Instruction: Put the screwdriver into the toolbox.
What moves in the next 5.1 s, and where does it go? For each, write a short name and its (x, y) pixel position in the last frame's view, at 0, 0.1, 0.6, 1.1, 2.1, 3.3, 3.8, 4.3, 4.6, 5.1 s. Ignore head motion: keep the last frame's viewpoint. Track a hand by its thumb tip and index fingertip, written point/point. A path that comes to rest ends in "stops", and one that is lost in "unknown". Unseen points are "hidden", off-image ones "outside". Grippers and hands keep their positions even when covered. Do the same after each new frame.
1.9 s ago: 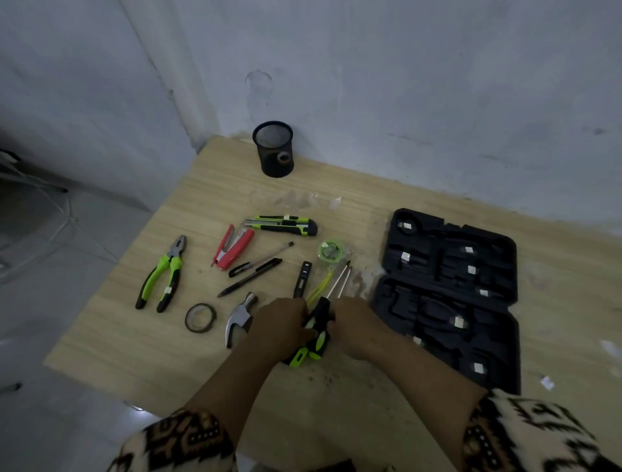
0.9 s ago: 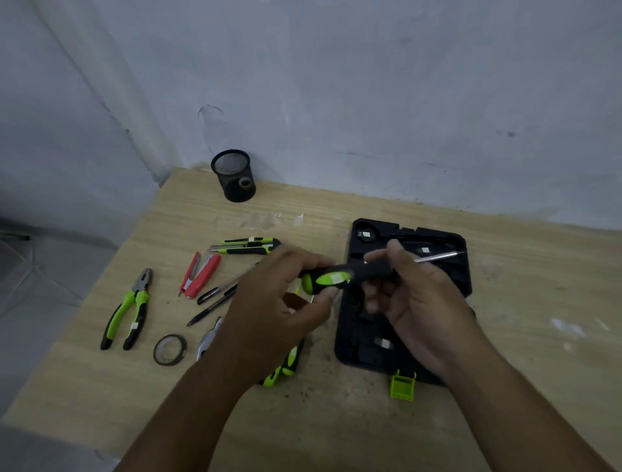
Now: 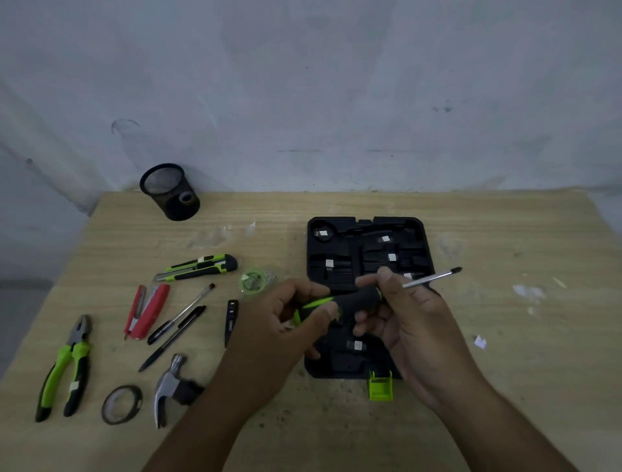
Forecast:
black and green screwdriver: (367, 297) (370, 302) (372, 291) (357, 269) (354, 266) (349, 266) stops
left hand: (329, 309)/(329, 295) (334, 313)/(333, 303) (338, 301)/(340, 288) (329, 268)/(326, 260) (325, 263)/(321, 255) (327, 265)/(327, 255) (327, 264)/(327, 255) (327, 264)/(326, 257) (325, 266)/(324, 262) (322, 263)/(319, 256)
right hand: (382, 273)/(354, 285) (383, 279)/(359, 293) (390, 276)/(380, 284) (390, 255)/(389, 259) (397, 254)/(397, 256) (359, 268)/(357, 255) (358, 266)/(357, 268) (364, 274)/(358, 275) (365, 277)/(359, 272) (362, 259)/(358, 262)

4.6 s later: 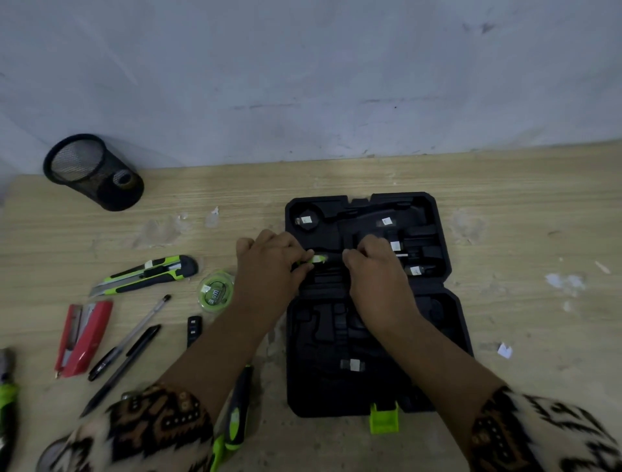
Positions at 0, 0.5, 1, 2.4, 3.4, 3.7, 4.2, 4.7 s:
black and green screwdriver: (337, 258) (340, 258) (337, 258) (353, 257) stops
black and green screwdriver: (245, 376) (245, 376) (245, 376) (243, 366) (415, 286) (447, 255) (425, 241) (434, 306)
left hand: (310, 266)/(308, 260) (305, 262)/(301, 253) (291, 263)/(293, 256) (247, 418)/(221, 414) (368, 352)/(345, 297) (447, 368)/(412, 319) (456, 344)/(414, 313) (389, 335)/(394, 312)
right hand: (361, 275)/(353, 270) (357, 254)/(352, 257) (344, 254)/(345, 243) (244, 382)/(266, 404) (445, 301)/(409, 295) (477, 246)/(436, 248) (449, 218)/(417, 228) (453, 307)/(435, 302)

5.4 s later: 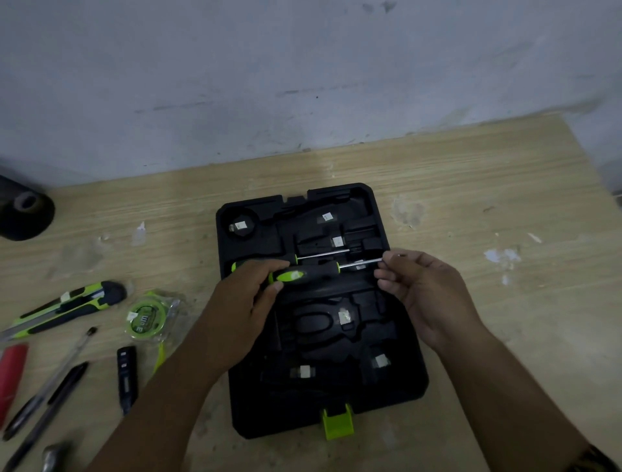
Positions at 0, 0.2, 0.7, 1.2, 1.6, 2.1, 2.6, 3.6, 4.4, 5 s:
black and green screwdriver: (330, 270) (326, 271) (329, 263) (319, 279) (312, 282) (324, 266) (323, 267) (329, 266) (327, 266) (323, 263)
left hand: (280, 283)/(289, 262) (283, 288)/(285, 263) (354, 323)/(326, 311) (276, 278)/(280, 247) (278, 289)/(278, 286) (268, 278)/(269, 280) (268, 275)/(268, 282) (289, 280)/(287, 282) (284, 281)/(288, 287) (265, 273)/(244, 292)
right hand: (385, 259)/(385, 257) (379, 253)/(378, 252) (318, 266)/(316, 249) (326, 291)/(310, 271) (350, 296)/(345, 279) (364, 269)/(357, 245) (364, 267)/(356, 248) (357, 266)/(361, 256) (356, 256)/(381, 257) (313, 261)/(396, 206)

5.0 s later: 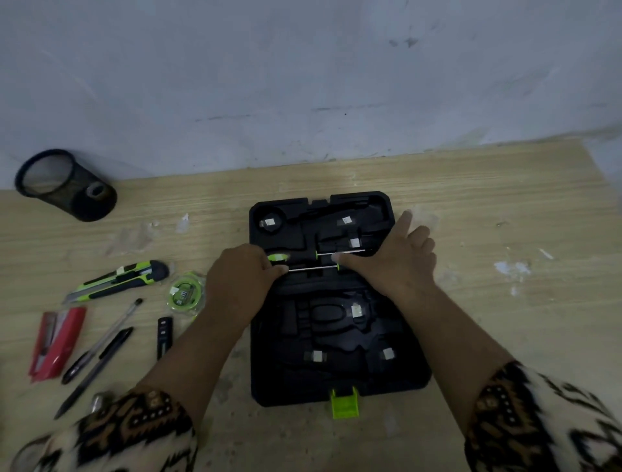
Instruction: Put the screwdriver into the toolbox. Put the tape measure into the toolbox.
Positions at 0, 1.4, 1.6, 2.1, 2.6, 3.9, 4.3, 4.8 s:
black and green screwdriver: (340, 266) (331, 266) (321, 268) (353, 269) stops
green and clear tape measure: (187, 293) (187, 293) (187, 293) (187, 293) (199, 291) (273, 358) (366, 351) (434, 312)
left hand: (288, 263)/(269, 278) (289, 264)/(271, 273) (273, 269)/(264, 277) (177, 328)/(161, 323) (214, 296)/(179, 279) (245, 410)/(254, 348) (335, 392)/(339, 397) (376, 317)/(367, 306)
right hand: (332, 255)/(410, 212) (327, 264)/(402, 217) (321, 262)/(363, 217) (248, 338)/(241, 314) (231, 329)/(230, 318) (305, 386)/(290, 341) (395, 367)/(370, 340) (449, 326)/(439, 298)

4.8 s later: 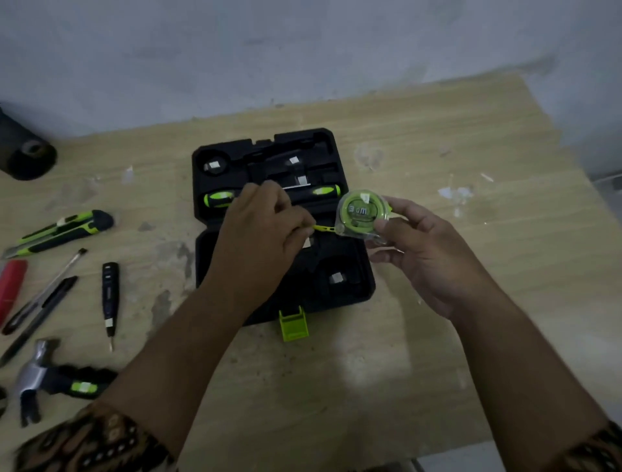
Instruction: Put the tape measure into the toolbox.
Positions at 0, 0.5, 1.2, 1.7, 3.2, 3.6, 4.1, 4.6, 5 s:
green and clear tape measure: (363, 214) (338, 221) (326, 246) (336, 259) (338, 272) (338, 274) (339, 274) (336, 275) (335, 270)
left hand: (308, 225)/(302, 220) (303, 225)/(313, 215) (313, 242)/(325, 254) (311, 257)/(314, 248) (340, 288)/(327, 244) (334, 293)/(336, 249) (332, 285)/(331, 232) (328, 293)/(327, 260) (326, 286)/(318, 248)
right hand: (377, 225)/(369, 204) (355, 232)/(346, 213) (343, 243)/(331, 236) (343, 256)/(346, 269) (333, 271)/(332, 251) (341, 273)/(335, 237) (356, 287)/(331, 243) (357, 293)/(338, 249) (345, 287)/(326, 235)

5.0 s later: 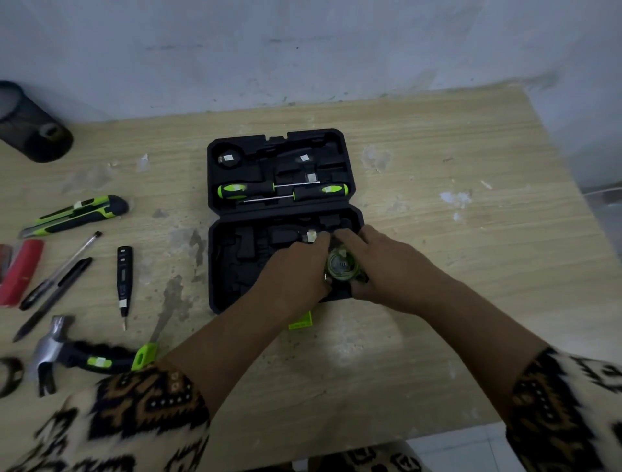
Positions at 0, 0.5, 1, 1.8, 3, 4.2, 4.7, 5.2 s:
left hand: (332, 279)/(326, 243) (338, 285)/(329, 267) (340, 283)/(335, 241) (333, 269)/(318, 252) (336, 282)/(322, 279) (339, 264)/(319, 276) (339, 284)/(321, 279) (340, 272)/(319, 276)
right hand: (350, 280)/(335, 230) (351, 288)/(331, 239) (352, 282)/(334, 236) (347, 278)/(339, 245) (350, 281)/(357, 257) (356, 281)/(366, 264) (353, 281)/(357, 265) (341, 257)/(368, 262)

